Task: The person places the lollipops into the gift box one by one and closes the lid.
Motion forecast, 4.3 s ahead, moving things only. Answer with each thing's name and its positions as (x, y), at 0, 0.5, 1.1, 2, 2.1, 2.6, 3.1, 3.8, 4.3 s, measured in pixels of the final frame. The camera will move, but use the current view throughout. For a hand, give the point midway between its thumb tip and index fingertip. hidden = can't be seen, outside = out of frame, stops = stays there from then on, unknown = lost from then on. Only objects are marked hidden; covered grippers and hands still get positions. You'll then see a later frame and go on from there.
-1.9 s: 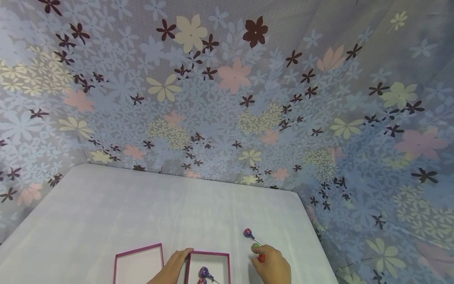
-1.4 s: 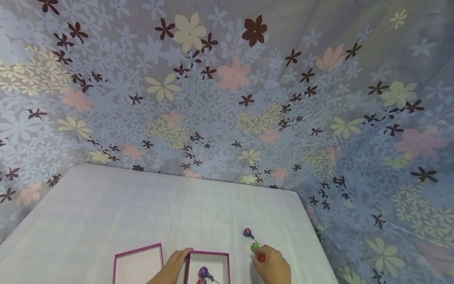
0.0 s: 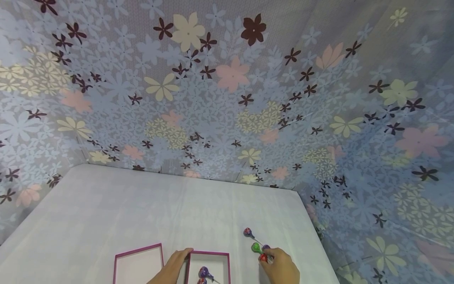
red lollipop: (263, 258) (263, 258) (263, 258) (255, 253) (254, 252) (250, 251) (246, 250) (237, 248) (227, 250)
right hand: (266, 258) (267, 260) (265, 260) (260, 253) (259, 253) (254, 252) (250, 250) (241, 248) (231, 250)

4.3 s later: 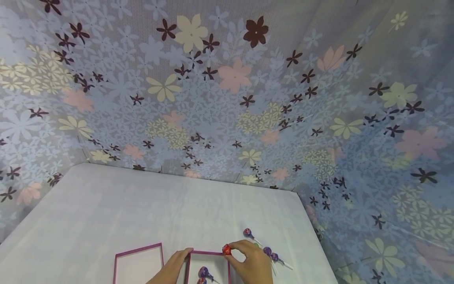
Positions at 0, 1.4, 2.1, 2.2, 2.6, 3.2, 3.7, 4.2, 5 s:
red lollipop: (227, 250) (209, 254) (206, 262) (206, 263) (203, 265) (202, 264) (196, 266) stops
right hand: (231, 250) (214, 253) (210, 262) (210, 262) (209, 265) (208, 264) (211, 263) (211, 263) (233, 251)

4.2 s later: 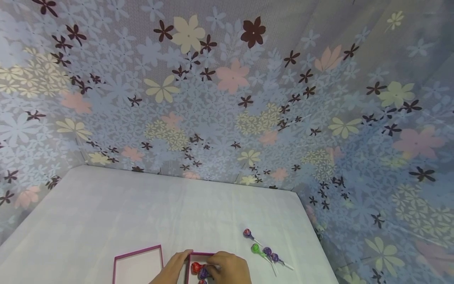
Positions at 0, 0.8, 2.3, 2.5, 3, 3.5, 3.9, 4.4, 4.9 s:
right hand: (211, 265) (233, 252) (254, 247) (254, 247) (257, 246) (261, 247) stops

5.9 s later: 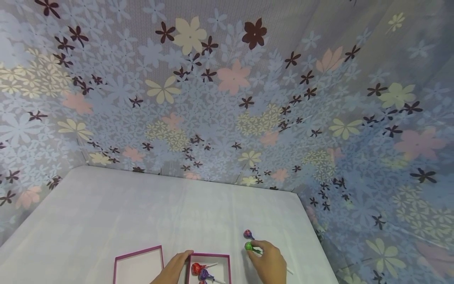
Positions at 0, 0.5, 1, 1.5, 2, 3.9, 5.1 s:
green lollipop: (249, 246) (239, 246) (234, 248) (226, 250) (214, 259) (203, 278) (202, 278)
right hand: (254, 246) (244, 246) (238, 248) (231, 250) (218, 259) (210, 280) (210, 277)

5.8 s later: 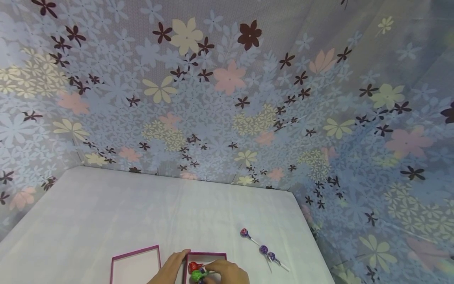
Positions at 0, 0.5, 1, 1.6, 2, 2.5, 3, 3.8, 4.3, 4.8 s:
right hand: (210, 273) (213, 272) (221, 268) (239, 255) (262, 248) (270, 250) (270, 252) (273, 253) stops

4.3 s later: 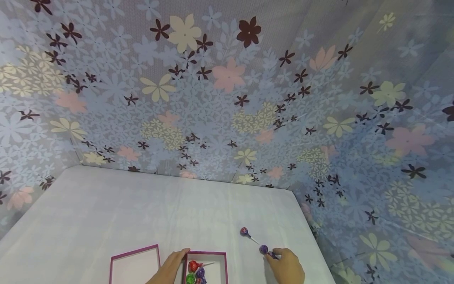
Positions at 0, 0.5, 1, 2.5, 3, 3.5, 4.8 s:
purple lollipop: (272, 255) (272, 255) (270, 254) (270, 255) (271, 255) (263, 251) (241, 248)
right hand: (273, 253) (273, 255) (273, 255) (275, 256) (276, 255) (269, 251) (245, 246)

